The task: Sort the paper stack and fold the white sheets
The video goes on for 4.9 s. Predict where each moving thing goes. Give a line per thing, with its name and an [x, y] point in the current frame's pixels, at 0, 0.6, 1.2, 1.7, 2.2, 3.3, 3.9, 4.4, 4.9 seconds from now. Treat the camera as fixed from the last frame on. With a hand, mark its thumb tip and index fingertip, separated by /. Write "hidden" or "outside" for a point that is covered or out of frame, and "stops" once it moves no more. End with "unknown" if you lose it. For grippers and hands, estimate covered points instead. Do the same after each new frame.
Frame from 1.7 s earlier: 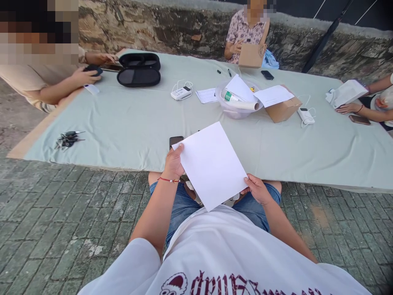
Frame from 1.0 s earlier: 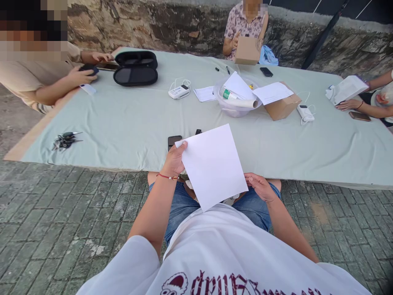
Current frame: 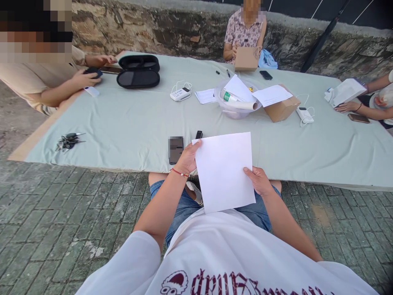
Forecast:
stack of white paper sheets: [225, 171] [225, 171] [238, 157] [237, 162] [234, 164] [236, 167] [229, 171] [222, 175] [221, 176]
left hand: [202, 141]/[207, 141] [204, 142]/[207, 139] [215, 167]/[221, 170] [213, 185]/[218, 188] [212, 190]/[216, 194] [203, 154]/[217, 156] [216, 181]/[219, 181] [212, 183]/[217, 184] [212, 184]/[216, 184]
right hand: [245, 169]/[239, 168] [245, 169]/[239, 168] [255, 159]/[252, 156] [254, 162]/[250, 160] [252, 164]/[248, 162] [253, 167]/[248, 164] [246, 168]/[241, 167] [236, 176]/[233, 177] [243, 192]/[242, 195]

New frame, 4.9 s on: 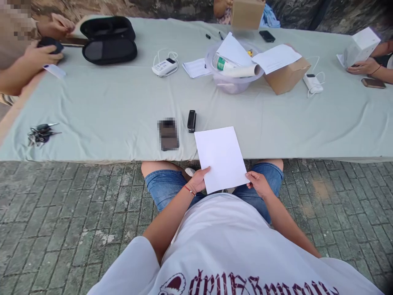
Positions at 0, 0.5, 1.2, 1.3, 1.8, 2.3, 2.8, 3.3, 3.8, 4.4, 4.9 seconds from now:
right hand: [246, 174]/[244, 177] [247, 175]/[245, 178] [247, 176]/[246, 178] [247, 177]/[246, 179] [247, 177]/[246, 179] [247, 178]/[245, 179] [250, 175]/[245, 177] [244, 183]/[243, 185] [241, 183]/[243, 186] [240, 186]/[242, 187] [244, 178]/[242, 184]

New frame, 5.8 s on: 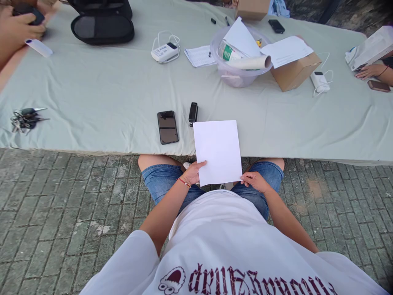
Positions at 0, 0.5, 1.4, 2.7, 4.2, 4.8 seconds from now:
stack of white paper sheets: [218, 152] [218, 153] [223, 157] [229, 156] [225, 152] [225, 151]
left hand: [207, 163]/[211, 161] [207, 162]/[210, 161] [211, 165]/[215, 165] [202, 144]/[205, 146] [205, 136]/[207, 143] [205, 135]/[207, 143]
right hand: [242, 178]/[242, 183] [242, 178]/[241, 183] [236, 167]/[233, 164] [245, 169]/[242, 167] [230, 121]/[226, 114] [210, 128]/[206, 123]

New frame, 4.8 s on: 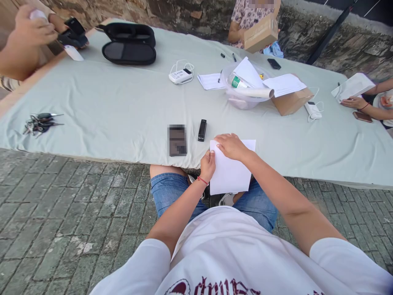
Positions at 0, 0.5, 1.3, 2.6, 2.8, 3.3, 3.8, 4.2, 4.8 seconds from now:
left hand: [213, 150]/[214, 158] [214, 151]/[214, 158] [213, 151]/[213, 159] [210, 150]/[210, 158] [209, 150]/[210, 157] [209, 147]/[211, 154] [208, 148]/[209, 151] [207, 147]/[209, 152] [209, 147]/[208, 155]
right hand: [218, 144]/[214, 139] [216, 145]/[211, 140] [247, 144]/[244, 149] [250, 147]/[248, 149] [250, 146]/[247, 147] [246, 142]/[244, 144] [245, 141]/[242, 139] [244, 141]/[242, 142] [244, 141]/[242, 144]

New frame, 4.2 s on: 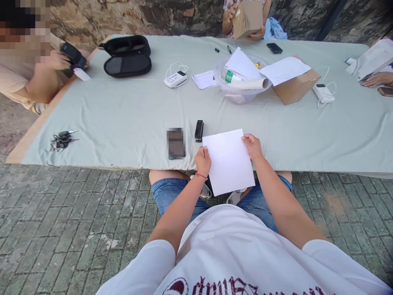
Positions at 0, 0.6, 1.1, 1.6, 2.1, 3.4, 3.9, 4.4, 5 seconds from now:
left hand: [205, 147]/[207, 152] [206, 147]/[206, 155] [207, 147]/[206, 156] [206, 147]/[204, 156] [203, 146]/[203, 155] [204, 147]/[204, 155] [203, 147]/[205, 151] [197, 144]/[200, 147] [200, 145]/[199, 145]
right hand: [243, 138]/[242, 138] [243, 137]/[241, 140] [243, 137]/[239, 133] [244, 137]/[242, 135] [243, 143]/[240, 145] [243, 145]/[239, 148] [242, 145]/[239, 149] [239, 145]/[239, 150] [237, 146]/[238, 151]

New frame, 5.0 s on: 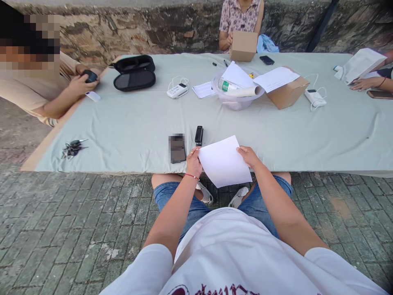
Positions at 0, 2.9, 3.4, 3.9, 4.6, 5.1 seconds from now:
stack of white paper sheets: [224, 161] hidden [223, 163] [223, 162] [233, 162] [230, 160]
left hand: [200, 149]/[200, 149] [194, 117]/[190, 115] [199, 122]/[196, 124] [180, 134]/[184, 137] [195, 137]/[196, 138] [191, 152]/[194, 152]

